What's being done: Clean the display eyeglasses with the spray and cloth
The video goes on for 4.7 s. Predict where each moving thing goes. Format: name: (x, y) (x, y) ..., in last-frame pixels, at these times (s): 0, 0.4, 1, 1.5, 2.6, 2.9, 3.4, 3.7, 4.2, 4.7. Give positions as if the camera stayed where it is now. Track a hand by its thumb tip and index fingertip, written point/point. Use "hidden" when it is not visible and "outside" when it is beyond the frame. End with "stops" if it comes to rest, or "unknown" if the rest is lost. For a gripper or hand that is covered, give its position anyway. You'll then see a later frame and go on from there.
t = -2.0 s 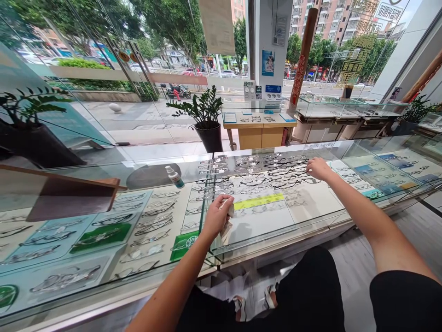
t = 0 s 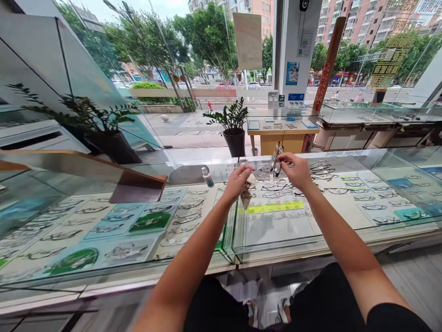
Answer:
black-framed eyeglasses: (277, 160) (264, 171) (262, 177) (262, 176) (274, 169) (272, 169) (272, 169) (272, 170) (278, 163) (282, 163)
beige cleaning cloth: (246, 196) (245, 188) (249, 187) (248, 188) (243, 179) (243, 180) (241, 178) (248, 187) (249, 189) (250, 191)
left hand: (254, 170)/(253, 173) (255, 169)/(253, 180) (261, 175)/(257, 179) (261, 176)/(258, 179) (231, 160)/(249, 163) (232, 164)/(249, 159) (232, 165)/(246, 157) (246, 175)/(263, 167) (253, 177)/(264, 170) (258, 182)/(270, 174)
right hand: (282, 162)/(275, 160) (268, 174)/(260, 172) (265, 174)/(265, 177) (264, 172)/(266, 177) (275, 161)/(274, 170) (273, 164)/(273, 169) (273, 164)/(274, 170) (272, 166)/(275, 167) (279, 162)/(279, 165) (281, 161)/(282, 164)

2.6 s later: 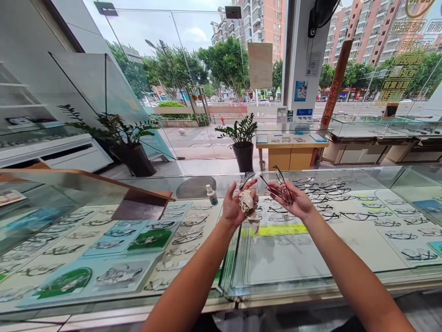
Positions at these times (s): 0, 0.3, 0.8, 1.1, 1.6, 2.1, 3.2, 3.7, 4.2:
black-framed eyeglasses: (282, 187) (281, 187) (281, 188) (281, 188) (287, 182) (292, 182) (297, 182) stops
beige cleaning cloth: (249, 207) (248, 208) (247, 206) (255, 215) (255, 216) (256, 218) (245, 201) (248, 209) (248, 209)
left hand: (237, 177)/(256, 180) (238, 182)/(257, 175) (238, 183)/(254, 173) (253, 194)/(271, 184) (260, 196)/(272, 187) (265, 203)/(279, 192) (244, 191)/(241, 184) (232, 183)/(223, 177) (218, 191)/(215, 188)
right hand: (284, 178)/(283, 189) (281, 182)/(282, 187) (282, 183)/(283, 188) (281, 184)/(284, 186) (288, 180)/(289, 183) (291, 180)/(292, 183) (294, 179)/(297, 183) stops

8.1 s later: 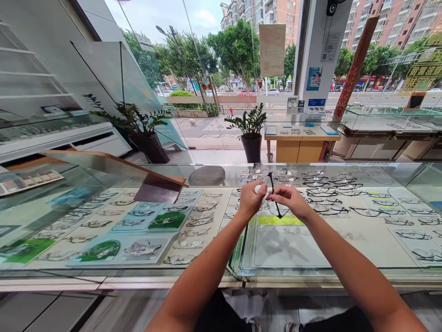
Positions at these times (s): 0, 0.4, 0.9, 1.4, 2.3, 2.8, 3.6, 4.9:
black-framed eyeglasses: (274, 195) (275, 194) (275, 193) (284, 186) (285, 184) stops
beige cleaning cloth: (256, 197) (256, 197) (256, 197) (256, 197) (256, 197) (256, 197) (256, 197) (252, 178)
small spray bottle: (258, 190) (261, 188) (260, 187) (268, 196) (242, 175) (227, 178) (227, 179) hidden
left hand: (267, 182)/(258, 195) (269, 182)/(261, 190) (268, 181)/(261, 188) (278, 193)/(269, 198) (248, 174)/(245, 174) (231, 180)/(227, 175) (233, 180)/(219, 174) (241, 169)/(240, 174)
right hand: (271, 196)/(273, 199) (271, 195)/(274, 198) (272, 196)/(274, 198) (280, 184)/(281, 188) (281, 183)/(284, 186) stops

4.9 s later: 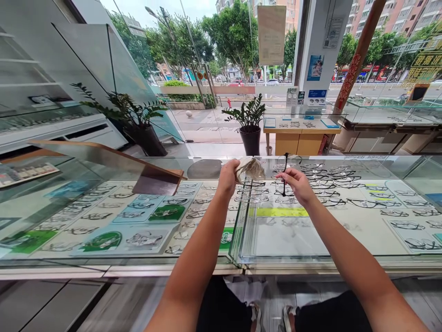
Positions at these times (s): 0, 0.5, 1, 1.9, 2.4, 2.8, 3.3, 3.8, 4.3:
black-framed eyeglasses: (285, 175) (292, 170) (283, 176) (283, 174) (284, 174) (286, 175) (284, 176) (283, 176) (279, 177)
beige cleaning cloth: (251, 170) (268, 183) (269, 190) (279, 195) (279, 194) (279, 192) (273, 191) (275, 190) (272, 191)
left hand: (239, 161)/(239, 166) (255, 184)/(249, 186) (270, 181)/(267, 177) (281, 192)/(282, 186) (280, 188)/(285, 188) (279, 187)/(281, 191) (278, 181)/(281, 177) (280, 188)/(282, 182) (273, 176)/(277, 177)
right hand: (281, 173)/(284, 178) (289, 168)/(289, 172) (280, 174)/(282, 178) (280, 174)/(282, 179) (282, 172)/(281, 175) (285, 171)/(284, 174) (279, 174)/(279, 178) (280, 173)/(280, 177) (276, 177)/(275, 181)

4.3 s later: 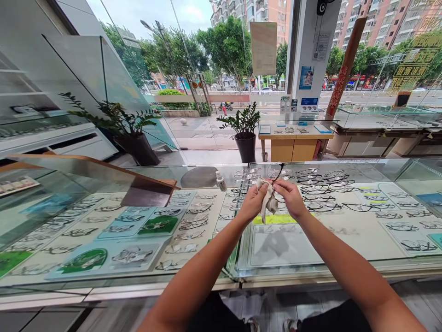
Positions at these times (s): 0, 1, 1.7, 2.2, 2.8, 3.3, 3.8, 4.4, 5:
left hand: (268, 183)/(273, 183) (273, 187)/(278, 184) (272, 186)/(275, 186) (277, 191)/(275, 188) (278, 193)/(274, 190) (280, 201)/(275, 193) (273, 190)/(269, 196) (279, 200)/(273, 195) (277, 197)/(274, 196)

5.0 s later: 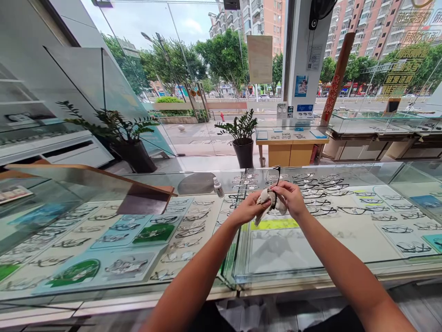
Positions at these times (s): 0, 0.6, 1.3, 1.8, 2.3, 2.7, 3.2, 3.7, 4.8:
black-framed eyeglasses: (275, 188) (272, 189) (273, 188) (280, 185) (272, 194) (272, 194) (271, 198) (270, 201) (281, 187)
beige cleaning cloth: (267, 203) (265, 203) (265, 203) (264, 198) (259, 193) (258, 192) (260, 200) (259, 199) (273, 196)
left hand: (274, 202)/(271, 200) (270, 194)/(265, 202) (273, 198)/(271, 198) (260, 184)/(264, 192) (257, 182)/(265, 190) (269, 195)/(265, 188) (260, 184)/(259, 192) (269, 195)/(262, 194) (271, 195)/(267, 193)
right hand: (271, 187)/(274, 192) (269, 192)/(272, 197) (269, 190)/(269, 191) (277, 182)/(278, 186) (266, 196)/(271, 200) (267, 195)/(273, 200) (266, 198)/(270, 203) (266, 199)/(268, 205) (280, 184)/(279, 188)

